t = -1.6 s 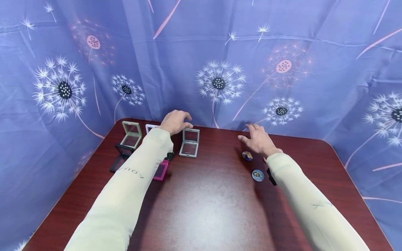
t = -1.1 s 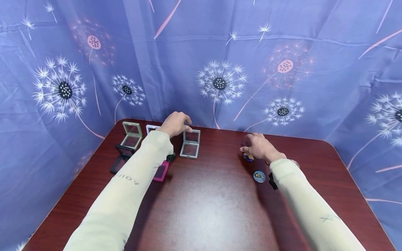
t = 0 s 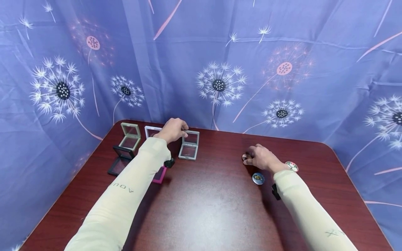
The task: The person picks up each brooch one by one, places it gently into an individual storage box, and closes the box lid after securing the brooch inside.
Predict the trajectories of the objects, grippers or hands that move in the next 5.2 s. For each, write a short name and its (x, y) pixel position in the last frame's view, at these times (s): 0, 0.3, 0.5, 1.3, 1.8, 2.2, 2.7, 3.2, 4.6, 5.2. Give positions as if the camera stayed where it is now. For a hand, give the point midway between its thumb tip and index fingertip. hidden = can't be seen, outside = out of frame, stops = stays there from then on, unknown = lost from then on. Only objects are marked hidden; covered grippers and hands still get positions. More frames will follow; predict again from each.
navy and orange round brooch: (247, 158) (247, 157) (247, 157) (246, 157) (246, 157) (246, 156) (245, 156) (246, 156) (241, 150) (229, 149)
left hand: (190, 131) (187, 131) (187, 134) (187, 149) (189, 150) (193, 152) stops
right hand: (248, 157) (247, 157) (247, 157) (248, 157) (248, 157) (248, 157) (248, 156) (248, 157) (243, 150) (231, 150)

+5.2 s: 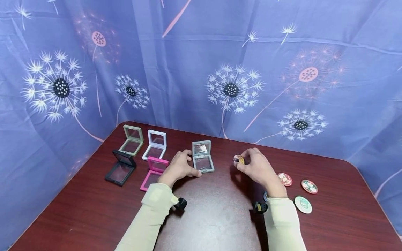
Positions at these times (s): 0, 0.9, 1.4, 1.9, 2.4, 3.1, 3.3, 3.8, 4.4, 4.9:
navy and orange round brooch: (239, 160) (215, 158) (210, 158) (207, 160) (206, 161) (205, 161) stops
right hand: (241, 162) (218, 159) (212, 159) (208, 160) (207, 160) (205, 161) (205, 161) (205, 161) (211, 150) (212, 144)

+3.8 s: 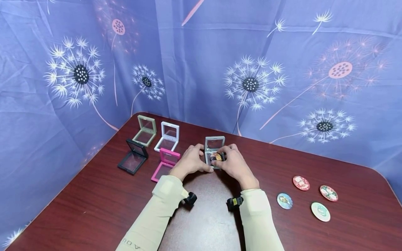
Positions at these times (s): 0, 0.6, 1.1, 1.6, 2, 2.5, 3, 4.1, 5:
right hand: (218, 157) (224, 146) (225, 141) (225, 143) (226, 146) (225, 151) (225, 151) (223, 157) (223, 158)

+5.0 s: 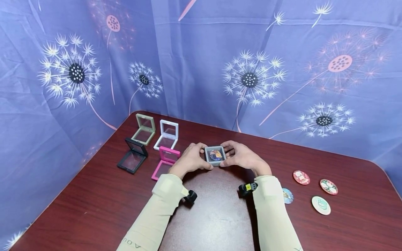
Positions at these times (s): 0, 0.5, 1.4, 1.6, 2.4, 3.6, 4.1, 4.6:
gray hinged display box: (215, 155) (215, 156) (214, 155) (215, 155) (215, 155) (223, 152) (224, 153) (229, 153)
navy and orange round brooch: (215, 155) (215, 155) (214, 155) (215, 155) (215, 155) (223, 152) (224, 152) (230, 153)
left hand: (212, 158) (212, 158) (212, 158) (212, 158) (211, 156) (217, 152) (210, 146) (201, 143)
right hand: (223, 155) (223, 155) (223, 155) (222, 155) (222, 155) (230, 153) (232, 153) (237, 155)

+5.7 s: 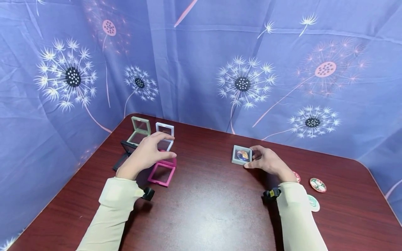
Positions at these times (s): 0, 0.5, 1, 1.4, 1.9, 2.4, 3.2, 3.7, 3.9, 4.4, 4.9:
gray hinged display box: (242, 155) (246, 156) (248, 155) (251, 156) (254, 156) (256, 155) (261, 153) (265, 153) (267, 153) (273, 154) (280, 155)
navy and orange round brooch: (242, 155) (246, 156) (249, 155) (251, 155) (254, 156) (257, 154) (261, 153) (266, 153) (268, 153) (274, 154) (280, 155)
pink hinged display box: (164, 167) (164, 167) (164, 167) (164, 167) (164, 167) (164, 170) (166, 173) (169, 172) (171, 171) (178, 169) (183, 167)
left hand: (176, 147) (168, 149) (164, 154) (163, 160) (162, 168) (161, 173) (161, 179) (165, 178) (167, 178) (173, 176) (178, 175)
right hand: (249, 158) (253, 158) (256, 158) (259, 159) (261, 158) (264, 158) (269, 156) (273, 155) (276, 156) (282, 157) (288, 158)

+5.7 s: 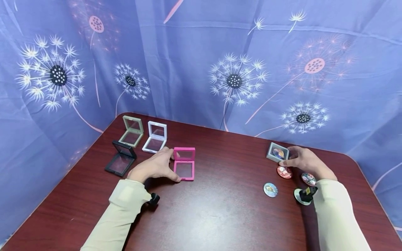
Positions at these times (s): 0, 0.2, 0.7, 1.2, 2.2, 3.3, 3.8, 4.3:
gray hinged display box: (278, 153) (279, 154) (284, 155) (288, 156) (296, 158) stops
navy and orange round brooch: (278, 153) (280, 154) (284, 155) (289, 156) (297, 158) stops
pink hinged display box: (184, 162) (187, 162) (196, 160) (203, 159) (215, 156) stops
left hand: (181, 170) (184, 169) (192, 167) (199, 166) (211, 162) stops
right hand: (287, 157) (288, 157) (292, 159) (298, 160) (307, 162) (308, 162) (309, 161) (309, 154)

